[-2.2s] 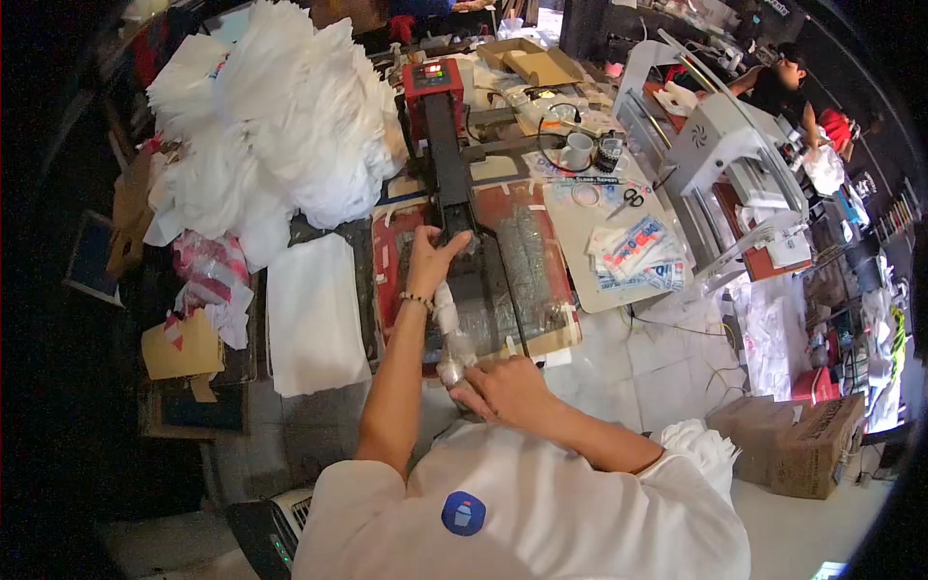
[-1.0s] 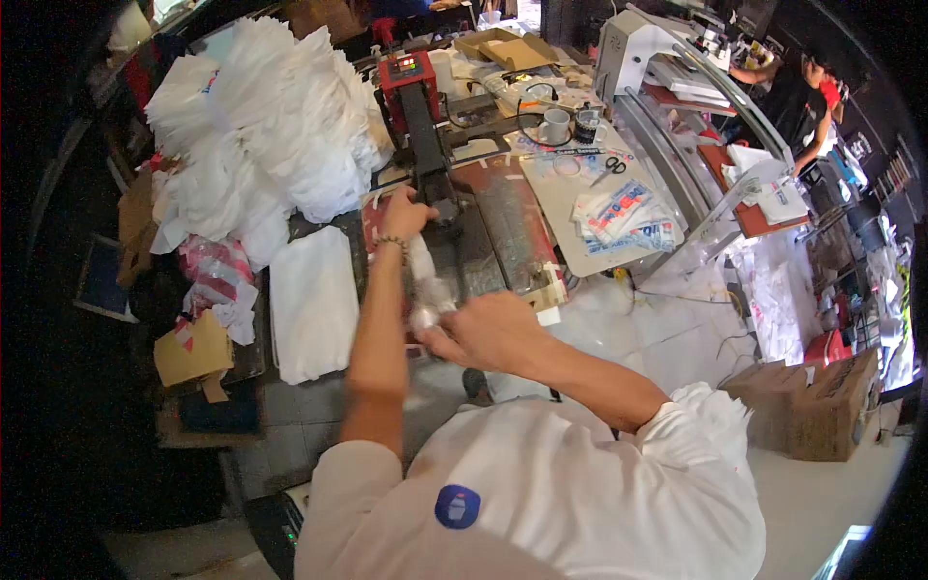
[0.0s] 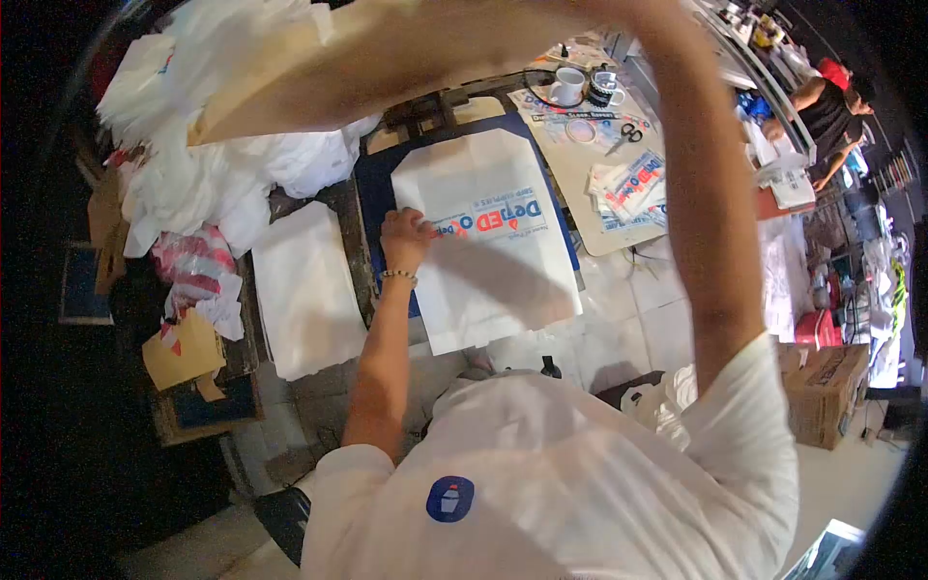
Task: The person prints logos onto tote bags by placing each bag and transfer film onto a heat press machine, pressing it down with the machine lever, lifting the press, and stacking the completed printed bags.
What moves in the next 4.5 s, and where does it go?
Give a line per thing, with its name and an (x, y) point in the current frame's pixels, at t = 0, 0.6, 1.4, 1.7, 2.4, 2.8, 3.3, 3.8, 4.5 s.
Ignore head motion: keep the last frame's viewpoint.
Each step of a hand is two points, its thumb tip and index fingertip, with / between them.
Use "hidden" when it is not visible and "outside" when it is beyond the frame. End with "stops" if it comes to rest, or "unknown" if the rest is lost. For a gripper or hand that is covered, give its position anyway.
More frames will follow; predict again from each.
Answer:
white tote bag: (486, 239) (486, 239) (754, 425) (724, 455) hidden hidden hidden hidden hidden
white tote bag: (307, 290) (307, 290) (307, 290) (307, 290) (307, 290) (307, 290) (295, 269) (453, 235) (481, 239)
clear logo transfer film: (486, 217) (553, 334) hidden hidden hidden hidden hidden hidden hidden
clear logo transfer film: hidden hidden hidden hidden (629, 183) (625, 178) (633, 178) (643, 182) (483, 209)
left hand: (423, 221)/(414, 211) (557, 391)/(556, 387) (447, 387)/(451, 385) (468, 371)/(465, 364) (292, 306)/(270, 309) (258, 304)/(247, 303) (246, 305)/(239, 294) (360, 274)/(341, 261) (387, 248)/(368, 237)
right hand: outside (605, 250)/(580, 256) (746, 447)/(761, 455) (696, 457)/(704, 473) (638, 216)/(646, 202) (618, 192)/(626, 191) (636, 185)/(639, 189) (687, 158)/(689, 158) (427, 229)/(434, 208)

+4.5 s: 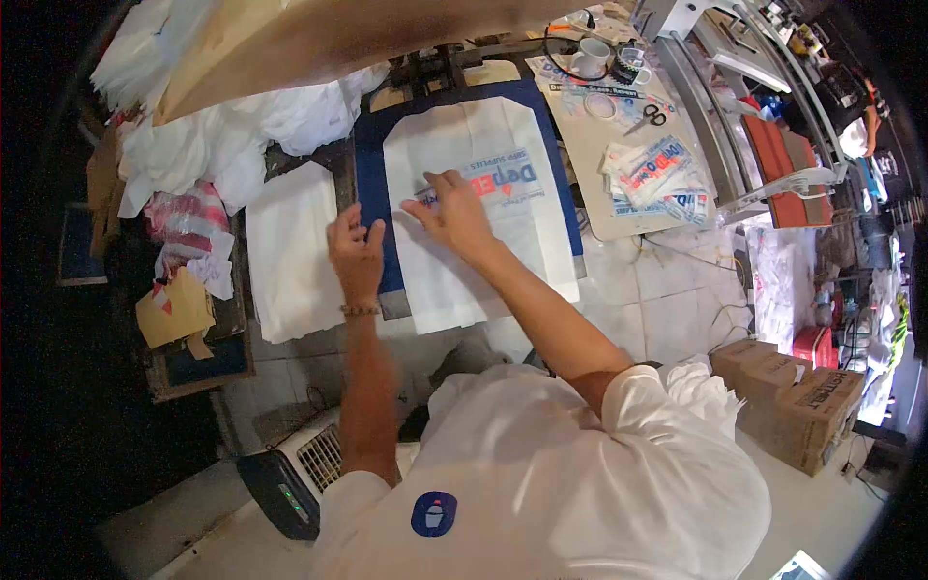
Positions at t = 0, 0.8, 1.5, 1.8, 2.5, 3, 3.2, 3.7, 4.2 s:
heat press upper platen with lever: (341, 36) (360, 40) (498, 168) (504, 223) (463, 209) (467, 201) stops
left hand: (375, 216)/(355, 203) outside (587, 345)/(224, 165) (541, 339)/(511, 349) (449, 148)/(418, 139) (457, 156)/(422, 147) (459, 154)/(423, 150) stops
right hand: (418, 199)/(428, 176) (464, 220)/(478, 186) (505, 316)/(512, 311) (550, 360)/(558, 356) (451, 354)/(478, 336) stops

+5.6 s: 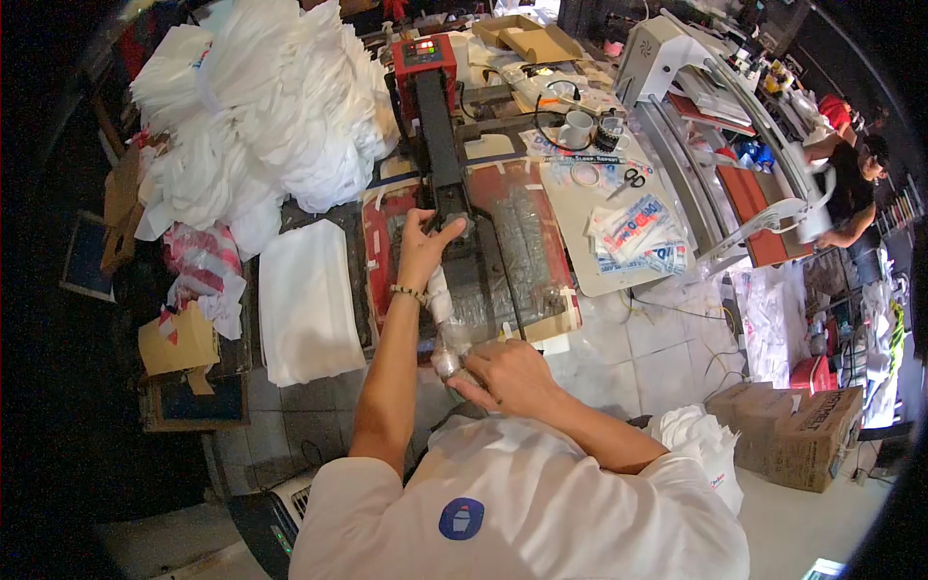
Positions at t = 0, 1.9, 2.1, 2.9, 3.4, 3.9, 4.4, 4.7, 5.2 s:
heat press upper platen with lever: (470, 258) hidden (421, 100) (421, 89) stops
white tote bag: hidden (479, 275) (479, 275) (490, 279) (795, 423) (708, 507) (725, 468) stops
white tote bag: (309, 303) (309, 303) (309, 303) (309, 303) (309, 303) (309, 303) (309, 303) (309, 303) (291, 281)
clear logo transfer film: hidden (478, 255) (477, 257) (521, 405) hidden hidden hidden hidden hidden

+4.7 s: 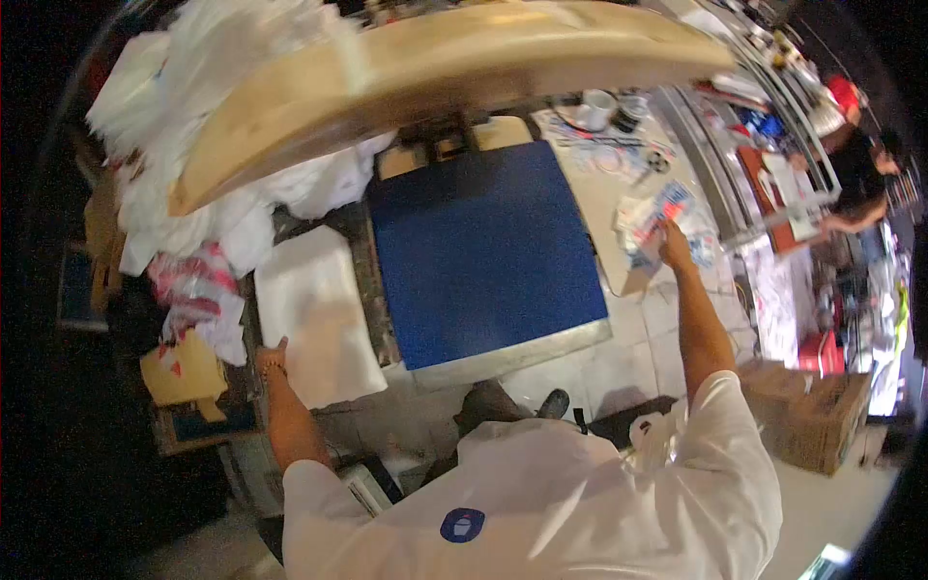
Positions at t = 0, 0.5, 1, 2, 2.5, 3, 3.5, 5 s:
heat press upper platen with lever: (435, 80) (435, 80) (435, 80) (435, 80) (394, 97) (393, 90) (544, 299) (503, 275)
white tote bag: (319, 319) (297, 320) (375, 387) (507, 279) stops
clear logo transfer film: (660, 220) (661, 221) (662, 222) (514, 267) (506, 256) stops
left hand: (283, 335)/(261, 346) (247, 336)/(242, 325) (267, 435)/(251, 431) (426, 311)/(407, 297) unknown
right hand: (659, 234)/(656, 212) (662, 250)/(658, 227) (672, 239)/(671, 233) (487, 313)/(482, 283) (496, 286)/(495, 256) (503, 290)/(505, 260) (572, 425)/(571, 421) (509, 435)/(527, 411)

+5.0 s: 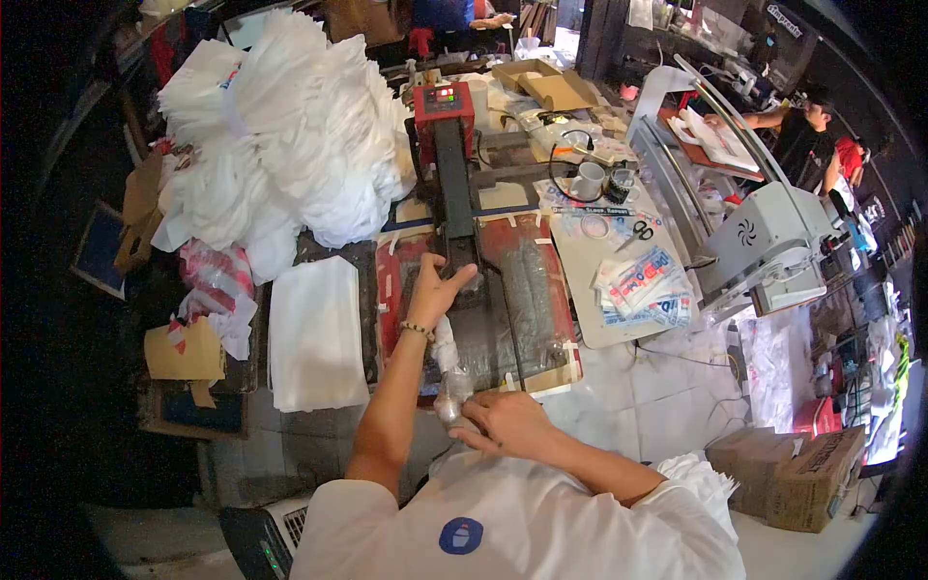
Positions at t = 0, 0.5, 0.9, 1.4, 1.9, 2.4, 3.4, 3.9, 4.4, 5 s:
heat press upper platen with lever: (478, 307) (477, 307) (479, 305) (478, 305) (478, 305) (479, 306) (480, 314) (459, 245) (432, 157) (439, 144)
clear logo transfer film: (489, 299) (489, 299) (489, 299) (489, 299) (489, 299) (489, 299) (489, 299) (489, 299) (489, 298) (560, 431)

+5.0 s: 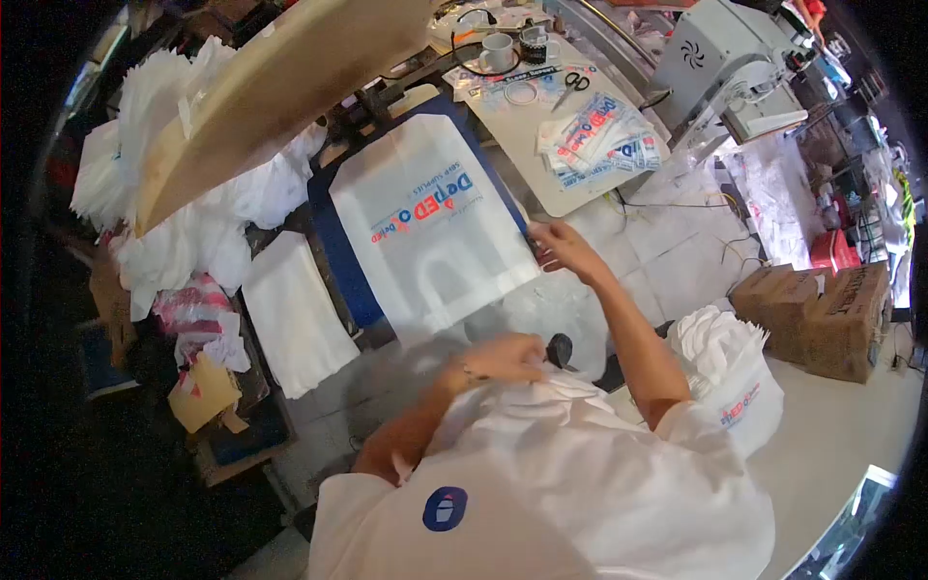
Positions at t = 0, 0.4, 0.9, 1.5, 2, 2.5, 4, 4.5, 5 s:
white tote bag: (432, 228) (434, 225) (776, 361) (745, 401) (746, 403) hidden hidden hidden (730, 383)
white tote bag: (296, 315) (296, 315) (296, 315) (296, 315) (296, 315) (296, 315) (421, 224) (429, 224) (429, 224)
clear logo transfer film: (586, 130) (586, 130) (586, 130) (586, 130) (586, 130) (586, 130) (583, 132) (429, 203) hidden
left hand: (540, 375)/(536, 360) (466, 302)/(477, 300) (772, 370)/(770, 365) (757, 364)/(760, 349) (513, 333)/(512, 319) (284, 323)/(268, 329) (355, 255)/(343, 250) (341, 254)/(326, 245) unknown
right hand: (538, 223)/(538, 235) (502, 218)/(504, 190) (781, 418)/(804, 407) (741, 435)/(749, 442) (747, 402)/(768, 421) (555, 155)/(563, 134) (580, 93)/(581, 76) (385, 235)/(389, 205) unknown

